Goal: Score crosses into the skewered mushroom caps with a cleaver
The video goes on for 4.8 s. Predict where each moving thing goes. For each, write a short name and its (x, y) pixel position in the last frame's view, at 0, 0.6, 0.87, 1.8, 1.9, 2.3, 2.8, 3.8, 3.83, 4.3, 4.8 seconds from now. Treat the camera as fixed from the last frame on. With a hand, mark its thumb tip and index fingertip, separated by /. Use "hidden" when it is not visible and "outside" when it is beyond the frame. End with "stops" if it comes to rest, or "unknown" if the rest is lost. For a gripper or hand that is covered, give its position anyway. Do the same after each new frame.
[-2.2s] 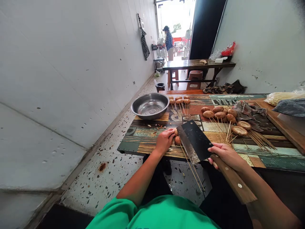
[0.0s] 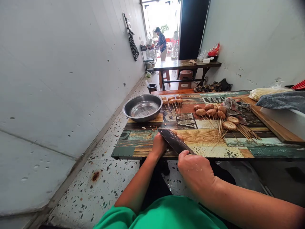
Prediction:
cleaver with wooden handle: (178, 145) (174, 139) (198, 136) (219, 156) (220, 155) (221, 157) (223, 157) (209, 158) (209, 158) (209, 155) (209, 151)
left hand: (167, 137)/(171, 135) (169, 136)/(171, 137) (173, 134)/(172, 132) (172, 132)/(172, 131) (172, 131)/(172, 130) (160, 126)/(159, 128) (184, 139)/(173, 130) (181, 139)/(181, 133) stops
right hand: (192, 163)/(186, 152) (188, 156)/(183, 155) (208, 146)/(206, 147) (229, 164)/(231, 170) (229, 164)/(231, 170) (231, 167)/(232, 173) (231, 168)/(233, 176) (215, 162)/(215, 166) (214, 162)/(215, 165) (214, 160)/(220, 163) (215, 158)/(216, 164)

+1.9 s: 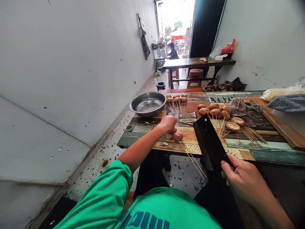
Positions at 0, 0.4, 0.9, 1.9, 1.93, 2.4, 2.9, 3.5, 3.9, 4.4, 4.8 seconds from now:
cleaver with wooden handle: (214, 153) (216, 155) (218, 155) (204, 155) (204, 155) (204, 152) (205, 149) (189, 148) (188, 149) (185, 147) (195, 144)
double skewer with two mushroom caps: (176, 135) (176, 134) (177, 133) (179, 133) (179, 133) (180, 133) (180, 133) (186, 132) stops
left hand: (173, 128)/(173, 127) (162, 122)/(160, 123) (183, 136)/(174, 127) (181, 135)/(181, 130) (181, 135)/(181, 130) (181, 135)/(181, 130) (181, 136)/(181, 131) (177, 135)/(181, 133) (177, 135)/(180, 136) (181, 134)/(183, 134) (180, 136)/(181, 132)
right hand: (222, 162)/(223, 168) (224, 164)/(225, 171) (224, 166)/(226, 174) (209, 159)/(210, 163) (208, 159)/(209, 162) (208, 156)/(215, 161) (210, 155)/(211, 161) (206, 171)/(198, 159) (206, 171)/(197, 160) (199, 165)/(193, 157) (205, 159)/(201, 157)

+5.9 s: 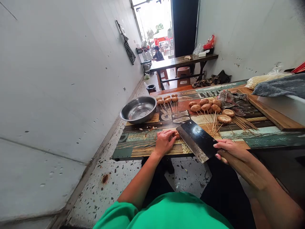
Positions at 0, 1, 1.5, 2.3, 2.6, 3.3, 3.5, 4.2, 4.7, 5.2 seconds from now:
cleaver with wooden handle: (205, 147) (214, 144) (211, 150) (213, 153) (211, 159) (208, 157) (207, 155) (199, 151) (192, 151) (187, 146)
left hand: (176, 137)/(176, 132) (183, 138)/(182, 128) (186, 134)/(185, 124) (155, 127)/(159, 125) (180, 133)/(180, 126) (182, 137)/(182, 133) (182, 137)/(182, 133) (183, 138)/(182, 133) (180, 138)/(181, 137) (180, 138)/(181, 137)
right hand: (212, 147)/(219, 147) (220, 148)/(224, 152) (219, 156)/(223, 160) (220, 160)/(226, 167) (219, 167)/(223, 174) (214, 164)/(218, 171) (214, 164)/(217, 169) (212, 166)/(207, 162) (210, 173)/(204, 164) (203, 167)/(197, 158)

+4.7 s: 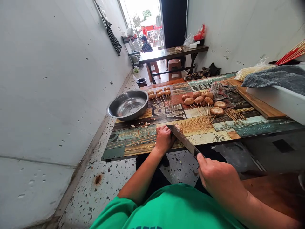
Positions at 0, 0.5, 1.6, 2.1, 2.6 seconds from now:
cleaver with wooden handle: (188, 144) (183, 140) (204, 145) stops
right hand: (206, 164)/(199, 156) (200, 160)/(192, 151) (211, 149)/(216, 153) (209, 146)/(214, 150) (211, 146)/(216, 150)

